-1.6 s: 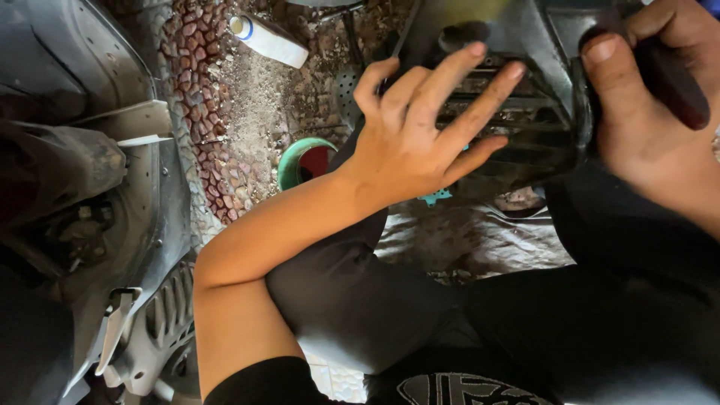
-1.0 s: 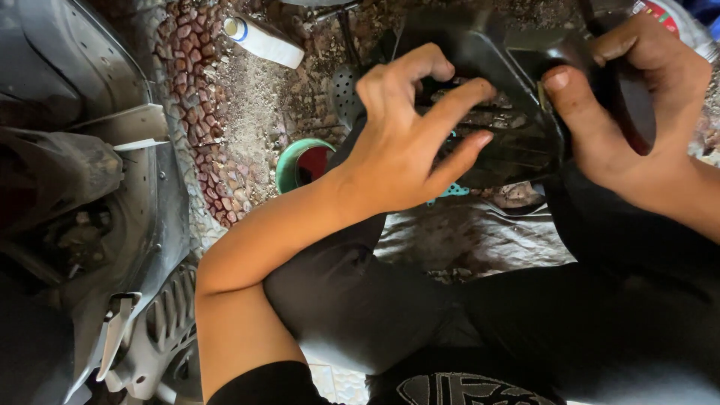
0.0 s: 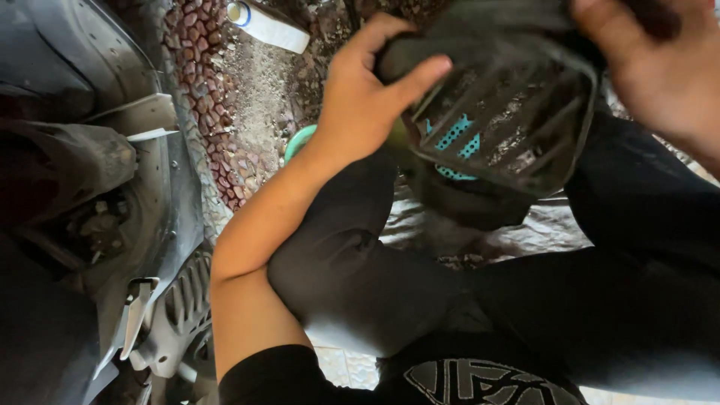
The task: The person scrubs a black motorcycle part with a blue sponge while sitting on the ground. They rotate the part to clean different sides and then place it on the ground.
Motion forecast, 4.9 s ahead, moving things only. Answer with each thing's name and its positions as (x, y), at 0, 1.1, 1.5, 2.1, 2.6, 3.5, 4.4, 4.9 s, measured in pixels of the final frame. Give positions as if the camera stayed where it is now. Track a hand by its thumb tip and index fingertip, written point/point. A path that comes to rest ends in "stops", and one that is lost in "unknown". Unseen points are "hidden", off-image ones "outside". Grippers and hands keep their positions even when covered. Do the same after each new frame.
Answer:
black slatted motorcycle cover: (501, 107) (485, 84) (487, 93) (464, 89) (469, 88) (465, 70) (467, 87) (466, 83)
paintbrush with dark handle: (652, 16) (525, 119) (576, 101) (516, 149) (508, 154) (553, 102) (576, 93) (554, 96)
left hand: (443, 70)/(421, 45) (394, 25)/(387, 12) (423, 43)/(409, 17) (432, 61)/(407, 27) (422, 52)/(401, 22) (444, 63)/(410, 32) (436, 56)/(407, 27) (446, 68)/(413, 40)
right hand: (587, 17)/(586, 12) (548, 176)/(518, 107) (555, 129)/(533, 88) (543, 163)/(475, 141) (499, 168)/(471, 149) (494, 110)/(503, 83) (524, 92)/(539, 84) (510, 99)/(521, 84)

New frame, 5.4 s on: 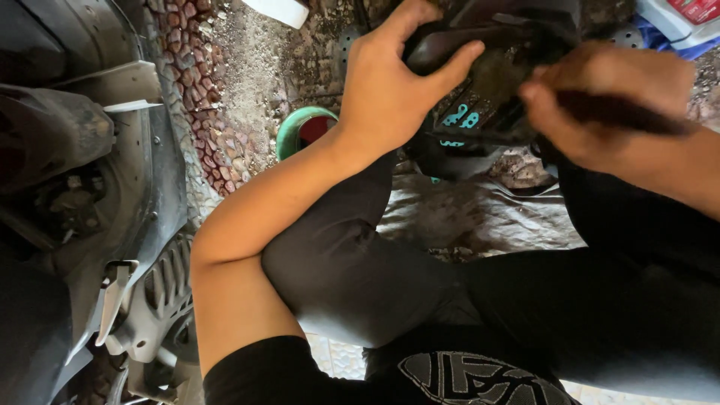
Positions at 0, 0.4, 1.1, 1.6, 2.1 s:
black slatted motorcycle cover: (493, 77) (502, 78) (493, 106) (487, 112) (496, 97)
paintbrush with dark handle: (579, 104) (587, 111) (604, 80) (603, 41) (641, 24)
left hand: (474, 51)/(443, 17) (462, 32)/(438, 6) (477, 85)/(456, 40) (502, 88)/outside (480, 87)/outside
right hand: (529, 102)/(550, 84) (537, 108)/(555, 88) (537, 102)/(589, 45) (563, 28)/(576, 41) (609, 24)/(598, 23)

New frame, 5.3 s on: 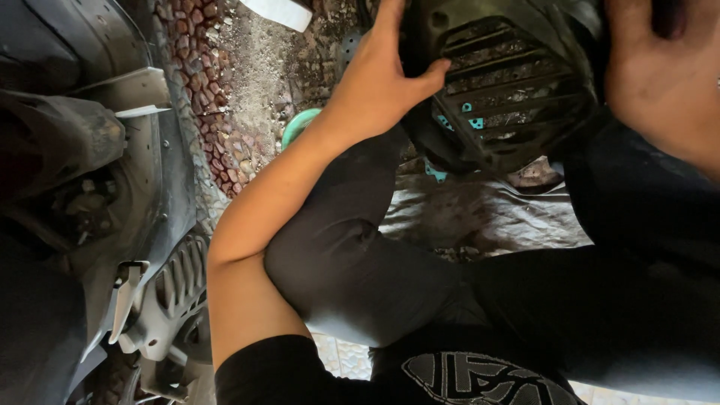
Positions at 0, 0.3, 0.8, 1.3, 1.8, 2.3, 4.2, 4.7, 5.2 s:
black slatted motorcycle cover: (506, 81) (500, 85) (499, 80) (498, 93) (506, 99) (499, 100) (515, 83) (491, 65) (468, 63)
paintbrush with dark handle: (666, 17) (668, 15) (663, 13) (622, 35) (648, 17) (646, 21) hidden hidden (585, 94)
left hand: (448, 69)/outside (453, 71)/outside (439, 71)/outside (440, 91)/(433, 1) (455, 83)/outside (447, 61)/outside (445, 62)/outside (439, 54)/(418, 1) (420, 36)/outside
right hand: (653, 34)/(620, 0) (657, 32)/(634, 3) (650, 35)/(624, 3) (601, 38)/(597, 29) (603, 23)/(602, 11) (607, 22)/outside unknown

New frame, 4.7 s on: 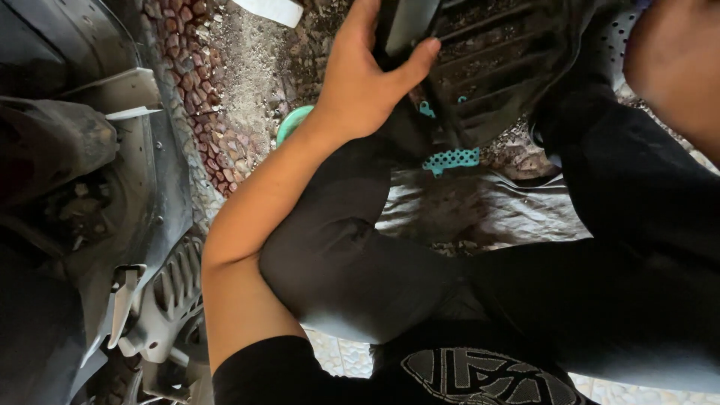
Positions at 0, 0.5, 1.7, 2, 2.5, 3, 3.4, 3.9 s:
black slatted motorcycle cover: (484, 58) (460, 57) (460, 57) (460, 59) (461, 57) (464, 70) (452, 74) (453, 67)
paintbrush with dark handle: hidden (578, 85) (576, 48) (581, 52) (662, 47) (494, 109) (536, 46) (589, 74)
left hand: (431, 49)/outside (411, 31)/outside (427, 58)/(399, 1) (423, 47)/(396, 2) (398, 15)/(386, 9) (408, 26)/outside (397, 21)/(387, 5) (388, 16)/(378, 10)

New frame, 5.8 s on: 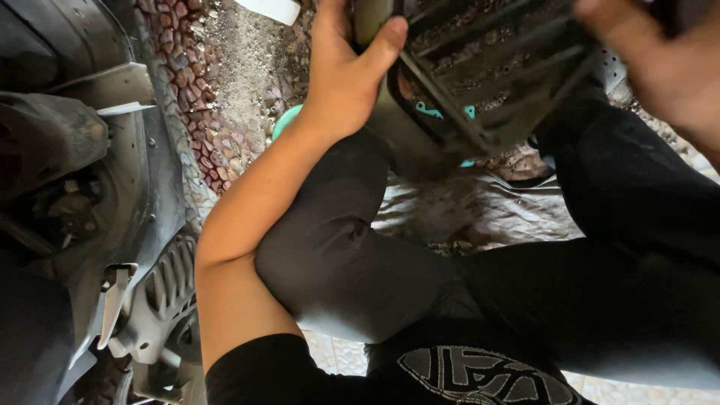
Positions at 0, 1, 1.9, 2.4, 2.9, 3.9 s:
black slatted motorcycle cover: (472, 68) (489, 65) (487, 48) (486, 53) (483, 56) (492, 67)
paintbrush with dark handle: (669, 13) (613, 20) (647, 36) (624, 44) (622, 55) (601, 23)
left hand: (400, 24)/outside (435, 63)/outside (407, 47)/outside (412, 43)/outside (409, 52)/(403, 10) (440, 51)/outside
right hand: (602, 26)/(600, 18) (549, 33)/(561, 25) (573, 76)/(600, 51) (549, 74)/(601, 23) (548, 88)/(596, 40) (533, 59)/(567, 24)

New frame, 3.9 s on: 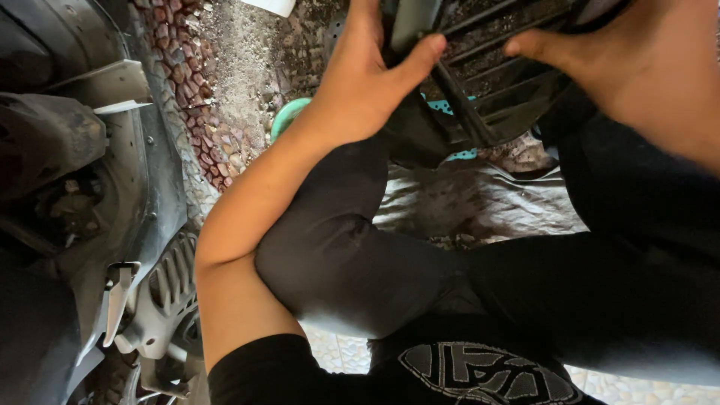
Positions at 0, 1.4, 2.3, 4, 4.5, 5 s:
black slatted motorcycle cover: (489, 62) (474, 62) (476, 44) (500, 53) (493, 54) (487, 57)
paintbrush with dark handle: (602, 13) (610, 33) hidden hidden hidden (645, 45)
left hand: (436, 46)/outside (429, 44)/outside (454, 75)/(422, 13) (421, 48)/outside (418, 37)/outside (409, 42)/outside
right hand: (531, 52)/(566, 16) (565, 20)/(584, 23) unknown

